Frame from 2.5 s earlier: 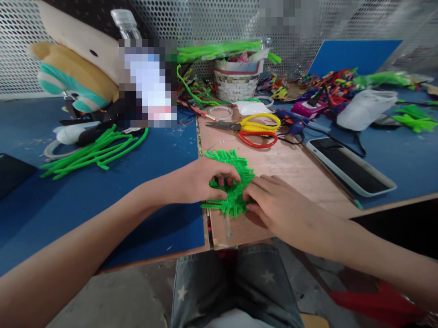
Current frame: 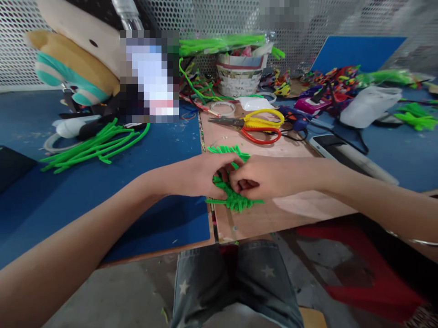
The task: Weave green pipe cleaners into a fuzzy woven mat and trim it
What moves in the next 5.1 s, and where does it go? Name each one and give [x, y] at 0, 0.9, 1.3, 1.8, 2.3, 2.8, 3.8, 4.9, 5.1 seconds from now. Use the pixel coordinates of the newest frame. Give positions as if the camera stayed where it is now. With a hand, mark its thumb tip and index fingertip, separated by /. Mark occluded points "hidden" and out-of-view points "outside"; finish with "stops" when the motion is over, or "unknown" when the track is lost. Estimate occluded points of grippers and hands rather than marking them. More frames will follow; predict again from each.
green woven pipe cleaner mat: [231, 180] [229, 179] [229, 180] [230, 180] [231, 182] [229, 180] [234, 182] [239, 176] [241, 177]
left hand: [227, 197]/[244, 177] [227, 198]/[242, 176] [226, 197]/[240, 176] [227, 196]/[247, 172] [224, 204]/[243, 176] [227, 204]/[250, 176] [228, 203]/[252, 168] [232, 199]/[236, 204] [232, 202]/[235, 203]
right hand: [247, 194]/[245, 199] [242, 198]/[242, 199] [238, 193]/[244, 195] [237, 197]/[242, 195] [242, 197]/[240, 200] [237, 197]/[238, 197] [260, 191]/[250, 197] [268, 197]/[262, 201] [273, 196]/[267, 199]

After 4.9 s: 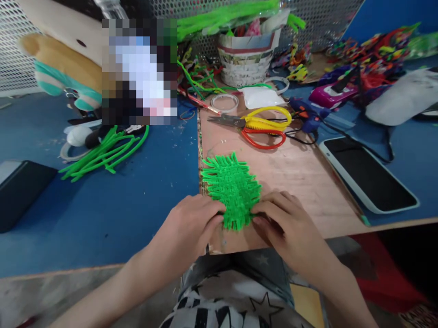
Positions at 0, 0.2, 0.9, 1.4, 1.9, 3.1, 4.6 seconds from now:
green woven pipe cleaner mat: [231, 190] [232, 192] [231, 192] [231, 191] [231, 192] [233, 198] [235, 203]
left hand: [221, 216]/[225, 219] [221, 219]/[226, 218] [220, 216]/[225, 224] [222, 215]/[226, 213] [222, 216]/[224, 215] [232, 224]/[242, 215] [233, 199]/[231, 179]
right hand: [258, 215]/[252, 219] [262, 215]/[256, 217] [257, 213]/[250, 218] [259, 210]/[254, 207] [258, 210]/[254, 211] [264, 194]/[254, 192] [217, 165]/[219, 170]

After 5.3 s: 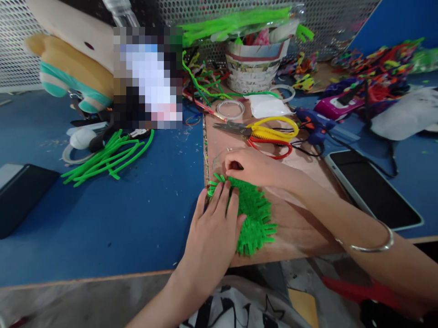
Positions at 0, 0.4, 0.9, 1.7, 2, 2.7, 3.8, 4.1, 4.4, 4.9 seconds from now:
right hand: [228, 172]/[229, 175] [231, 171]/[230, 173] [239, 166]/[233, 169] [239, 172]/[241, 172] [241, 171]/[237, 171] [237, 174]/[234, 172] [238, 169]/[231, 170] [236, 171]/[229, 171] [235, 175]/[234, 172] [241, 173]/[232, 171]

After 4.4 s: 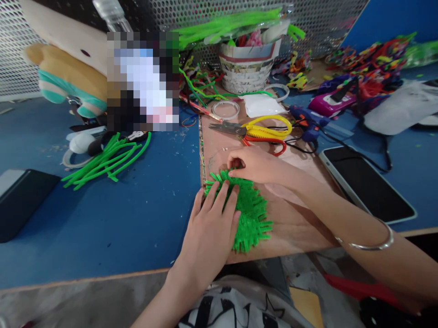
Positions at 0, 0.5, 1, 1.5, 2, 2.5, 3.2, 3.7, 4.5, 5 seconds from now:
right hand: [231, 174]/[229, 170] [236, 172]/[228, 170] [230, 174]/[230, 171] [229, 173]/[223, 174] [227, 176]/[229, 173] [224, 174]/[224, 172] [222, 173]/[220, 173] [227, 171]/[222, 172] [222, 173]/[219, 174] [223, 173]/[217, 175]

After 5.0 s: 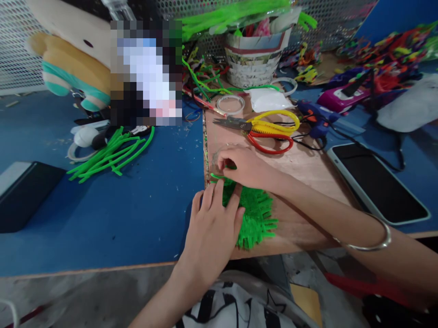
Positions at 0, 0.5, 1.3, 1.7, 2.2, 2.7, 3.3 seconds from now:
right hand: [228, 169]/[221, 171] [228, 170]/[224, 173] [253, 170]/[247, 175] [249, 169]/[246, 174] [240, 171]/[240, 177] [240, 168]/[238, 175] [235, 170]/[234, 176]

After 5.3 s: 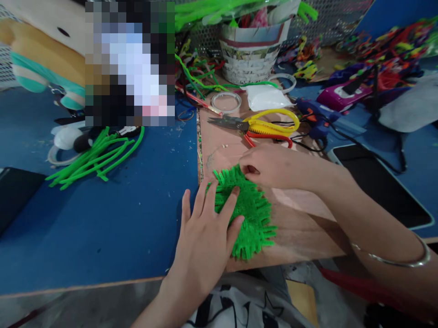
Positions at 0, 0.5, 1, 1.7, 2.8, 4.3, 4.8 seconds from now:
left hand: [237, 213]/[237, 190] [241, 215]/[241, 196] [241, 225]/[241, 203] [214, 184]/[212, 192] [234, 217]/[236, 217] [233, 216]/[238, 212] [237, 215]/[238, 214]

